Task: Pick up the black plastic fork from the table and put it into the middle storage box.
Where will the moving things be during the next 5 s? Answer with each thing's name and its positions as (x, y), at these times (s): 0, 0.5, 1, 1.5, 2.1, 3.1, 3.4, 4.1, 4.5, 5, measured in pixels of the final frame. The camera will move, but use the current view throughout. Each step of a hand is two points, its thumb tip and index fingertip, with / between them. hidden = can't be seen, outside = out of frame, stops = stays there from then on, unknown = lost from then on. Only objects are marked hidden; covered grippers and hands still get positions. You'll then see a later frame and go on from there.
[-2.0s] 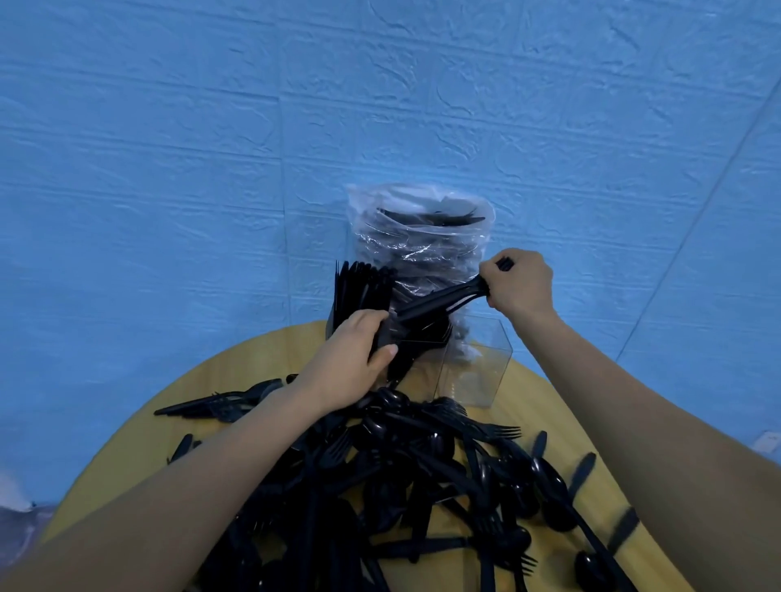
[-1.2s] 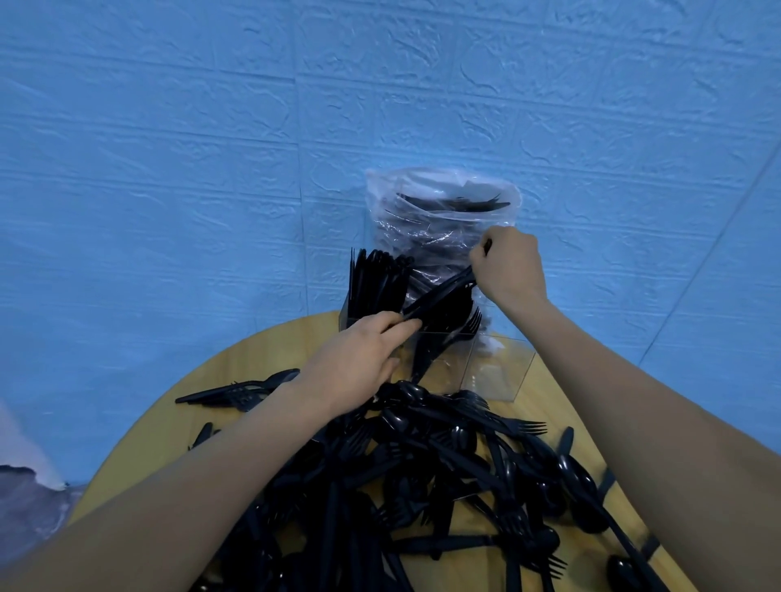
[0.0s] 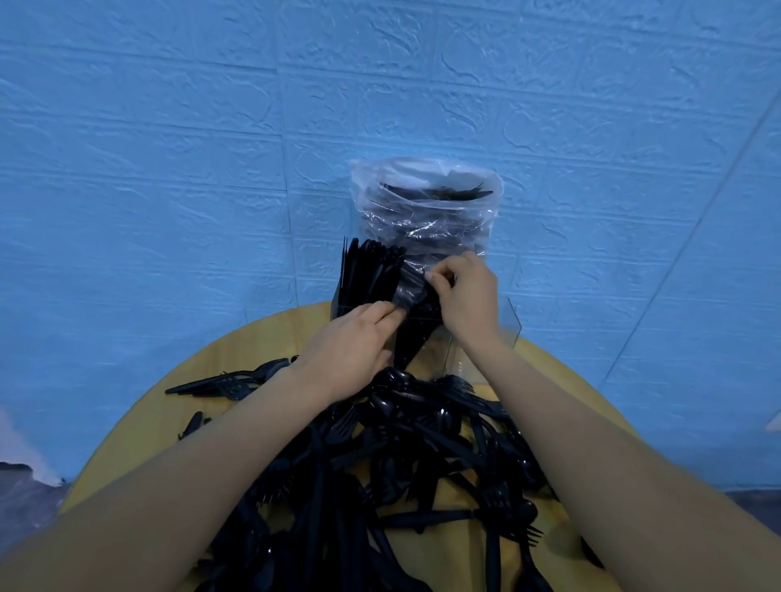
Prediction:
bunch of black plastic forks: (419, 323) (427, 309) stops
bunch of black plastic forks: hidden hidden hidden hidden hidden (473, 418) (454, 463) (388, 466) (408, 463) (414, 444)
black plastic fork: (484, 406) (484, 406) (489, 395) (481, 396) (515, 400) (486, 403) (470, 443) hidden hidden hidden
black plastic fork: hidden hidden hidden hidden hidden hidden hidden hidden (486, 435) (521, 395)
left hand: (400, 342)/(414, 291) (423, 383)/(432, 357) (450, 384)/(441, 376) (457, 412)/(446, 393) (463, 410)/(450, 407) (493, 355)/(519, 388) (487, 405)/(515, 441) (391, 465)/(400, 504) (408, 468)/(419, 504) (412, 457)/(423, 474)
right hand: (430, 269)/(430, 279) (516, 396)/(505, 391) (528, 399)/(529, 398) (518, 389)/(523, 380) (573, 384)/(565, 391) (523, 367)/(534, 375) (497, 411)/(506, 383) (488, 497)/(514, 481) (492, 511)/(503, 477) (545, 453)/(546, 443)

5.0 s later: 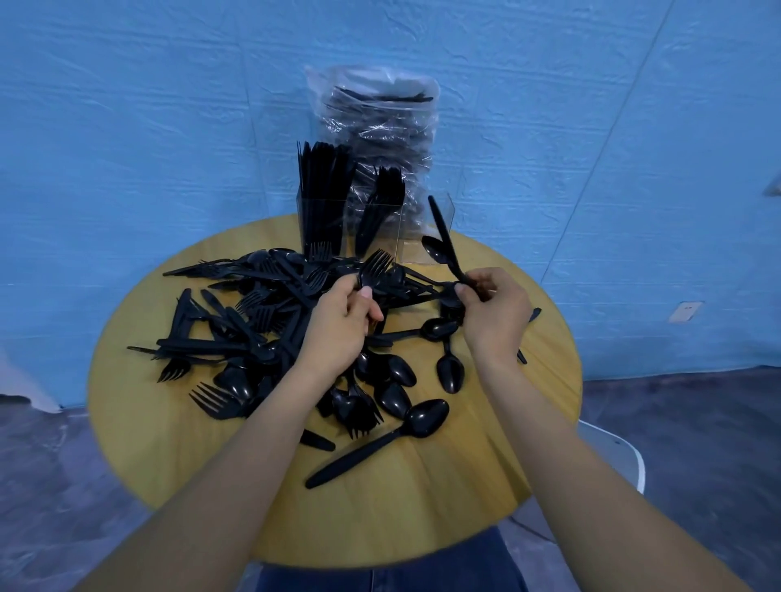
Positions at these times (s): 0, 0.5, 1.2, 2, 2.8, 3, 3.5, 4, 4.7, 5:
bunch of black plastic forks: (367, 276) (394, 236) (367, 259) (339, 269) (326, 290) (313, 295) (280, 318) (257, 334) stops
black plastic fork: (445, 242) (470, 192) (447, 240) (381, 295) (328, 309) (309, 330) hidden hidden hidden hidden
black plastic spoon: (449, 264) (466, 221) hidden hidden hidden hidden hidden hidden hidden hidden
black plastic fork: hidden hidden hidden hidden hidden hidden hidden hidden (347, 370) (355, 350)
left hand: (366, 283)/(375, 298) (394, 238)/(401, 245) (360, 263)/(365, 276) (329, 267)/(348, 279) (320, 276)/(342, 286) (317, 275)/(335, 290) (269, 320)/(291, 330) (255, 351)/(271, 365) (256, 352)/(273, 361) (252, 351)/(266, 366)
right hand: (462, 281)/(463, 274) (477, 236)/(481, 225) (444, 274)/(441, 292) (404, 251)/(411, 234) (351, 253)/(359, 255) (329, 249)/(347, 243) (301, 316)/(309, 302) (342, 370)/(350, 359) (348, 377)/(363, 366) (366, 355)/(374, 359)

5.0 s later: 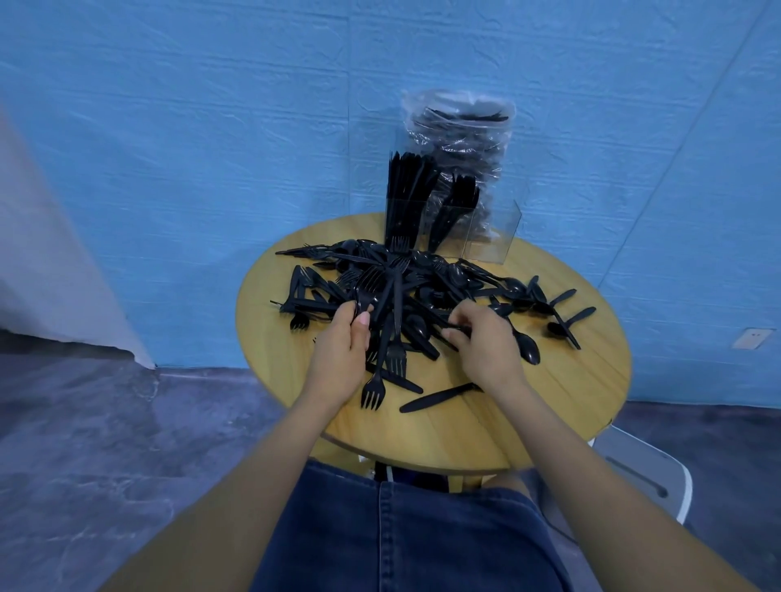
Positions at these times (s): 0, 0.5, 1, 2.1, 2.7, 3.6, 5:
bunch of black plastic forks: (365, 297) (380, 250) (397, 265) (367, 288) (353, 295) (356, 256) (400, 251)
black plastic fork: (437, 320) (415, 307) (414, 268) hidden hidden hidden hidden
black plastic fork: hidden hidden hidden (387, 324) (376, 328) (437, 308) (451, 290)
left hand: (364, 309)/(370, 324) (378, 265)/(378, 276) (393, 280)/(399, 295) (364, 294)/(381, 300) (350, 304)/(366, 310) (354, 265)/(370, 272) (396, 262)/(390, 274)
right hand: (445, 326)/(453, 328) (424, 309)/(421, 300) (427, 261)/(427, 260) (387, 350)/(401, 340) (369, 355)/(387, 360) (432, 315)/(450, 321) (480, 271)/(472, 281)

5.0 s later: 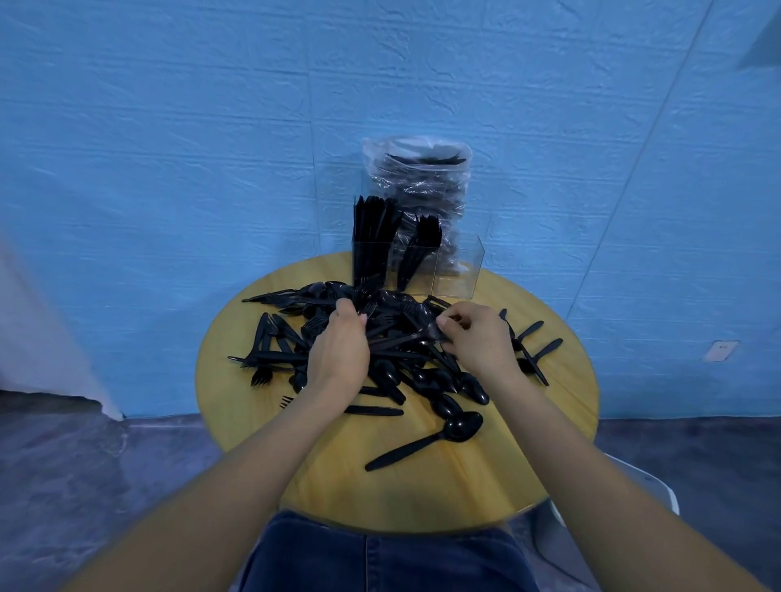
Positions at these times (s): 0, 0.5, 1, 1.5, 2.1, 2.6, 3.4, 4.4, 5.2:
bunch of black plastic forks: (361, 299) (365, 302) (404, 330) (413, 288) (439, 222) (433, 224) (420, 241) stops
black plastic fork: (415, 334) (430, 330) (405, 332) hidden hidden hidden hidden hidden hidden
left hand: (359, 310)/(354, 322) (365, 309)/(368, 323) (410, 308)/(425, 328) (419, 277)/(434, 297) (385, 254)/(393, 233) (387, 274)/(405, 248) (398, 251)/(397, 238) (363, 324)/(360, 304) (404, 328)/(403, 312)
right hand: (442, 314)/(435, 324) (445, 309)/(444, 306) (430, 288)/(432, 277) (417, 253)/(416, 261) (457, 194)/(462, 207) (455, 191)/(461, 203) (460, 243)/(471, 252) (414, 323)/(403, 315) (430, 353)/(448, 357)

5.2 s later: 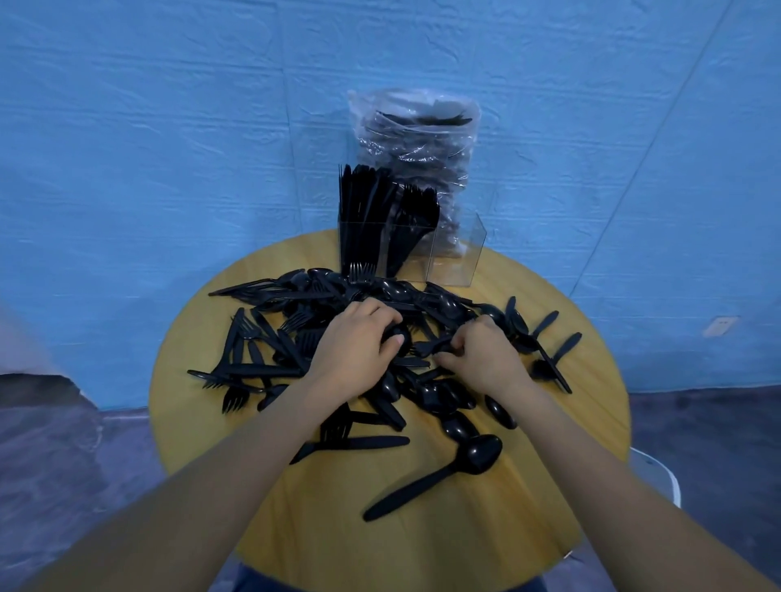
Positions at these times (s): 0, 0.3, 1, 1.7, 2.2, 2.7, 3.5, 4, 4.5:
bunch of black plastic forks: hidden hidden (430, 266) (462, 270) (437, 293) (392, 325) (272, 375) (282, 371) (290, 315)
left hand: (403, 329)/(402, 309) (436, 331)/(426, 319) (458, 265)/(445, 259) (467, 265)/(471, 281) (428, 290)/(445, 281) (383, 340)/(397, 332) (251, 392)/(271, 389) (260, 392)/(283, 392) (273, 336)/(290, 335)
right hand: (434, 355)/(455, 360) (448, 344)/(456, 343) (448, 270)/(438, 259) (483, 254)/(481, 253) (482, 251)/(468, 270) (420, 290)/(405, 297) (306, 419)/(331, 388) (323, 383)/(338, 374) (361, 367)/(355, 365)

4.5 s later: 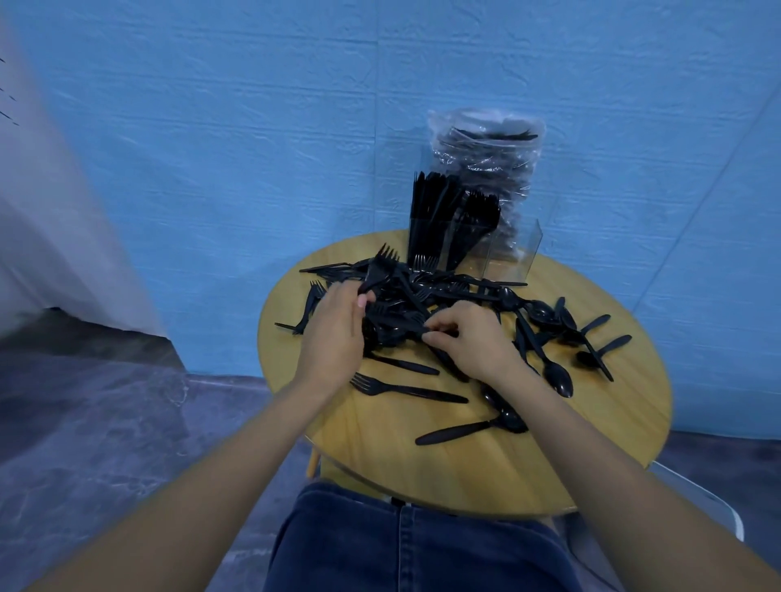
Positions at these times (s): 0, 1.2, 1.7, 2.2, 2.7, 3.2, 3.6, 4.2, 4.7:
bunch of black plastic forks: (373, 277) (352, 323) (365, 302) (359, 304) (370, 301) (371, 299) (371, 300) (369, 300) (416, 271)
black plastic fork: (406, 391) (394, 371) (403, 357) hidden hidden hidden hidden hidden hidden
left hand: (361, 290)/(371, 295) (342, 338)/(344, 351) (358, 321)/(364, 336) (346, 317)/(354, 324) (363, 315)/(367, 324) (362, 311)/(363, 328) (361, 313)/(364, 325) (361, 312)/(363, 325) (407, 270)/(403, 280)
right hand: (423, 328)/(418, 328) (391, 369)/(396, 367) (409, 305)/(410, 307) (403, 328)/(404, 301) (437, 323)/(441, 298) (422, 325)/(422, 295) (426, 316)/(428, 303) (465, 273)/(460, 285) (472, 267)/(487, 292)

